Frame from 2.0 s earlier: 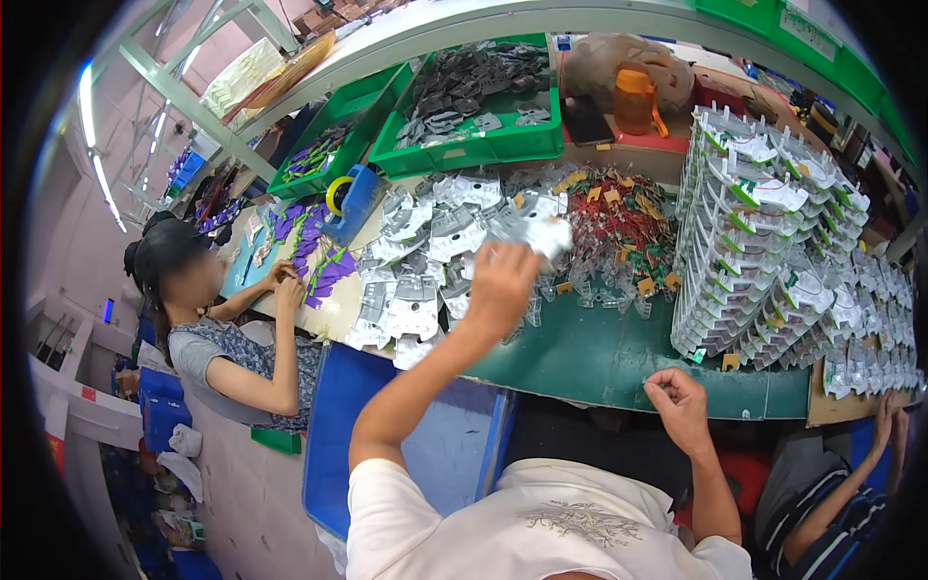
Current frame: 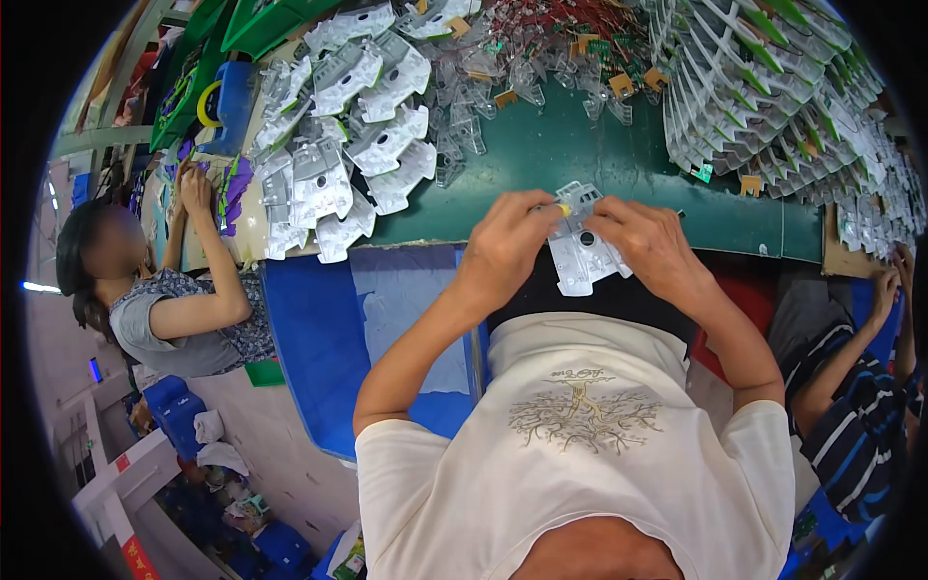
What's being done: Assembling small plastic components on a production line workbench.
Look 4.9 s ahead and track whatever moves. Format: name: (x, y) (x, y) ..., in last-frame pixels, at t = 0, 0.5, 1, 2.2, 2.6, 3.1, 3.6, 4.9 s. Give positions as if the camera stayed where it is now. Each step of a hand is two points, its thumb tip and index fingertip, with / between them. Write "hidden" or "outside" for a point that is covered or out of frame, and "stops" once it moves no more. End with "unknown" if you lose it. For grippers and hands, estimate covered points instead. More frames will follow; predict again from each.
silver-white plastic toy shell: (584, 241) (591, 249) (586, 238) (595, 230) (607, 236) (778, 222) (857, 139) hidden
small circuit board with LED wires: hidden hidden hidden hidden (584, 263) (752, 255) (867, 181) hidden
left hand: (548, 230)/(557, 211) (571, 243)/(579, 226) (573, 234)/(593, 205) (587, 234)/(615, 190) (572, 222)/(612, 191) (566, 194)/(580, 161) (569, 203)/(579, 190) (585, 208)/(592, 199)
right hand: (615, 238)/(597, 225) (603, 230)/(608, 221) (610, 251)/(609, 220) (612, 248)/(612, 247) (658, 247)/(662, 224) (822, 255)/(832, 249) (883, 168)/(882, 161) (535, 59)/(528, 58)

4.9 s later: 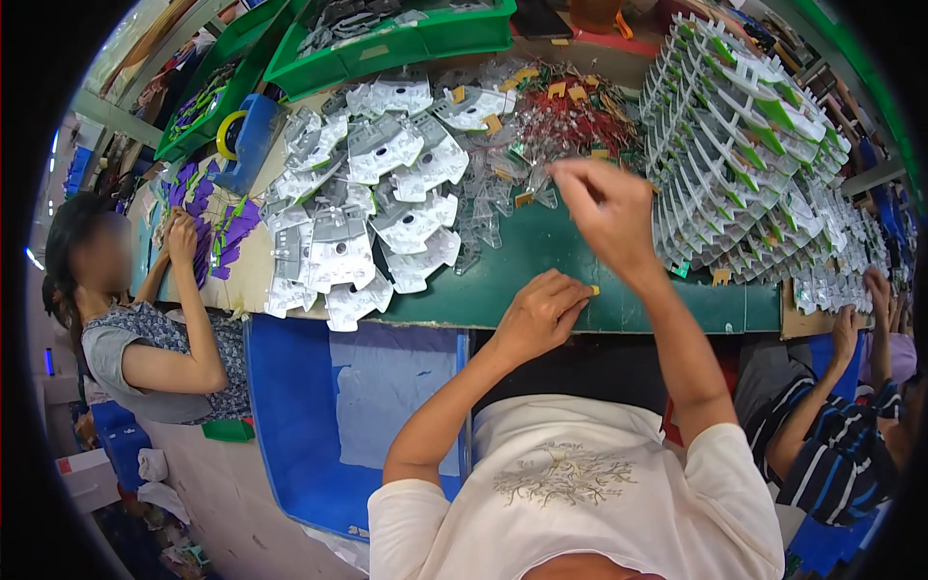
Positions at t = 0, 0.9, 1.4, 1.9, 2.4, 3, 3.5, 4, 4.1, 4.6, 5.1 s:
silver-white plastic toy shell: (384, 148) (384, 148) (384, 148) (384, 148) (381, 148) (556, 302) (561, 307) (565, 314) (568, 313) stops
left hand: (580, 300)/(587, 292) (586, 305)/(590, 282) (592, 309)/(585, 296) (576, 326)/(581, 303) (430, 189)/(433, 151) (538, 339)/(550, 332) (554, 347)/(557, 328) (473, 268)/(473, 253) (474, 273)/(476, 258) (543, 320)/(555, 302) (560, 318)/(566, 300)
right hand: (566, 171)/(558, 167) (657, 292)/(634, 335) (606, 313)/(609, 307) (579, 325)/(577, 319) (624, 296)/(623, 292) (642, 301)/(644, 302) (576, 314)/(577, 309) (590, 316)/(579, 304) (595, 317)/(582, 306) (597, 318)/(580, 304) (585, 303)/(587, 294)

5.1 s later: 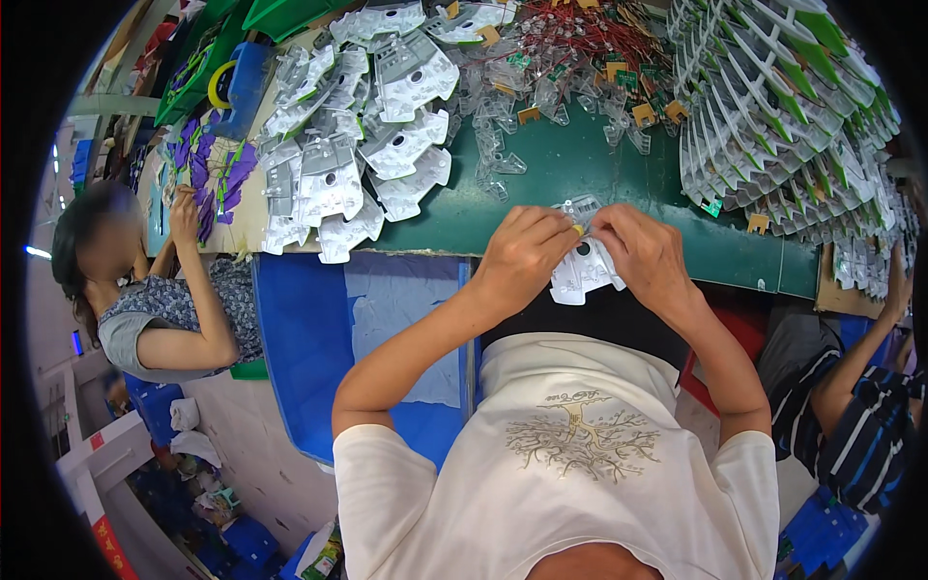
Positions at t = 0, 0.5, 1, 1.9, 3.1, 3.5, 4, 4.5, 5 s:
silver-white plastic toy shell: (583, 249) (588, 249) (592, 250) (702, 288) (802, 279) stops
small circuit board with LED wires: hidden hidden (582, 266) (692, 313) (796, 292) stops
small circuit board with LED wires: hidden hidden hidden hidden hidden (568, 210) (646, 304) hidden hidden
left hand: (571, 250)/(578, 230) (574, 246)/(596, 203) (572, 245)/(600, 200) (575, 234)/(593, 220) (553, 228)/(551, 218) (550, 229)/(548, 218) (605, 214)/(608, 182) (612, 225)/(603, 206) (591, 227)/(596, 205)
right hand: (600, 236)/(602, 226) (610, 263)/(614, 242) (612, 287)/(605, 273) (728, 315)/(732, 312) (575, 95)/(575, 96) (623, 168)/(615, 153) (643, 232)/(643, 211) (629, 228)/(631, 221) (593, 232)/(590, 226)

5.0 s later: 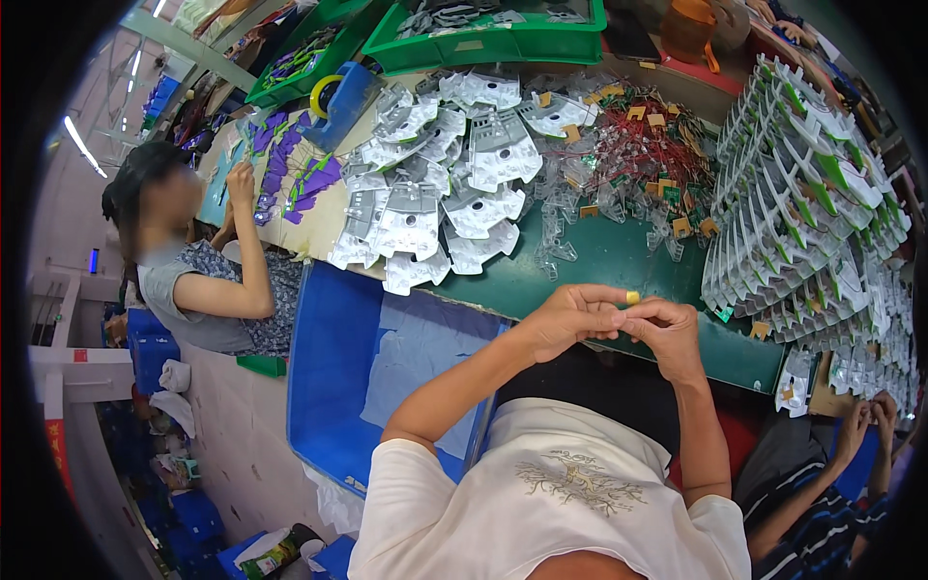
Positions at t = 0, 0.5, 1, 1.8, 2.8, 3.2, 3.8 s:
silver-white plastic toy shell: (558, 115) (565, 107) (602, 208) (593, 313) (614, 338) stops
left hand: (620, 315)/(628, 297) (549, 137)/(557, 115) (574, 243)/(604, 227) (562, 348)/(587, 341) (593, 330)/(608, 317) (600, 335)/(610, 319) (604, 332)/(631, 303)
right hand: (621, 319)/(619, 314) (647, 307)/(648, 307) (656, 324)/(653, 326) (611, 318)/(607, 307) (637, 336)/(628, 325) (634, 328)/(644, 323) (642, 336)/(649, 331)

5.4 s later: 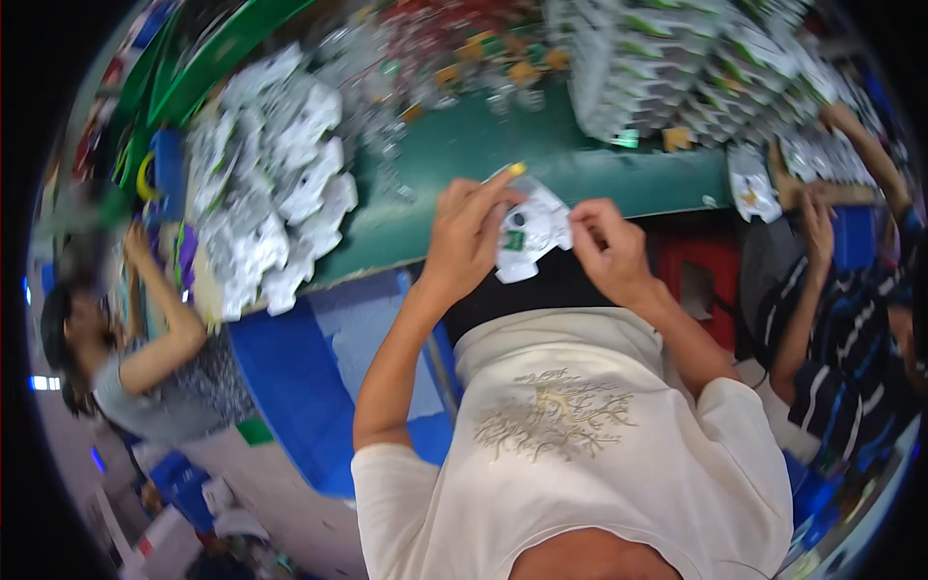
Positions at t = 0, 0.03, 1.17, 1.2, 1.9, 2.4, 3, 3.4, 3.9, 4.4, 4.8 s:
silver-white plastic toy shell: (528, 223) (534, 228) (762, 183) stops
silver-white plastic toy shell: (304, 119) (304, 119) (304, 119) (304, 119) (304, 119) (304, 119) (304, 119) (304, 119) (298, 109) (469, 227) (477, 237)
small circuit board with LED wires: (513, 241) (520, 242) (757, 199) (757, 199) (757, 199) (757, 199) (757, 199) (757, 199) (757, 199) hidden hidden
small circuit board with LED wires: hidden hidden hidden hidden (432, 114) (495, 188) (513, 194) hidden hidden hidden hidden
left hand: (499, 210)/(514, 171) (498, 210)/(510, 174) (464, 202)/(459, 194) (466, 202)/(460, 194) (447, 203)/(435, 188) (446, 195)/(441, 171) (494, 204)/(487, 186) (464, 203)/(457, 171) (336, 129)/(319, 105) (492, 271)/(492, 247) (494, 268)/(477, 246)
right hand: (573, 228)/(575, 213) (585, 228)/(588, 214) (577, 183)/(577, 174) (541, 174)/(541, 164) (439, 119)/(428, 111) (520, 194)/(512, 183) (513, 200)/(509, 193) (485, 205)/(481, 202) (519, 204)/(521, 201) (528, 204)/(524, 197) (506, 226)/(497, 218)

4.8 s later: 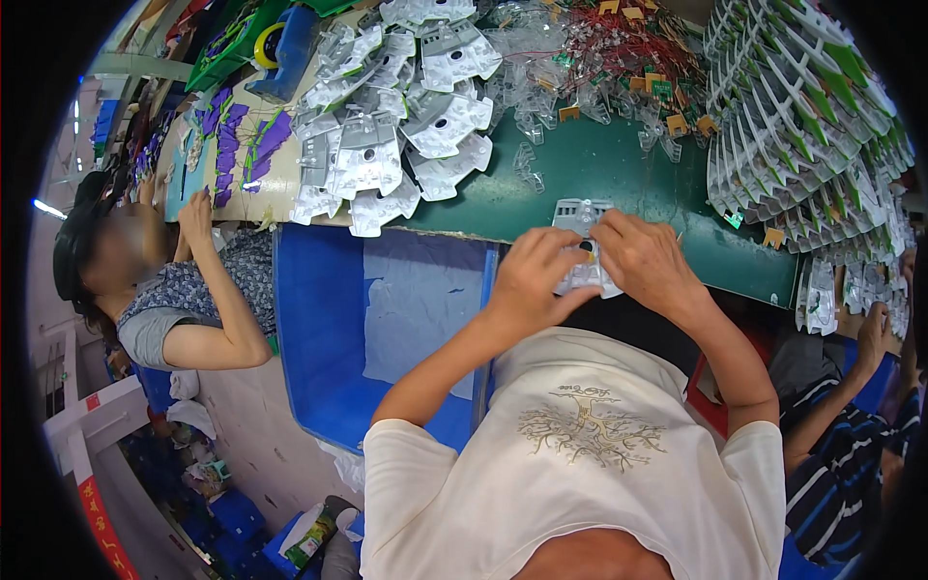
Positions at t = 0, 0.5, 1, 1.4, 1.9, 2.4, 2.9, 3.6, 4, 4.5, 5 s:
silver-white plastic toy shell: (584, 245) (597, 250) (605, 252) (606, 250) (610, 249) (612, 251) (613, 251) (812, 309) (814, 288) (830, 298) (830, 298)
small circuit board with LED wires: hidden hidden hidden hidden hidden (632, 298) (600, 268) (799, 328) (810, 301) (826, 311) (826, 311)
small clear plastic insert: (531, 175) (553, 180) (602, 216) (609, 213) hidden hidden hidden hidden hidden hidden hidden
left hand: (583, 279)/(579, 253) (532, 205)/(537, 169) (569, 247)/(582, 226) (586, 246)/(600, 227) (590, 243)/(603, 204) (586, 245)/(625, 207) (584, 243)/(617, 200) (606, 232)/(623, 203) (594, 234)/(607, 208) (583, 213)/(584, 197) (580, 223)/(583, 211)
right hand: (607, 246)/(603, 236) (625, 257)/(617, 243) (631, 252)/(618, 237) (628, 242)/(624, 234) (622, 265)/(631, 242) (649, 267)/(638, 250) (646, 275)/(645, 263) (821, 348)/(824, 343) (834, 327)/(840, 322) (616, 163)/(616, 158) (572, 184)/(587, 195)

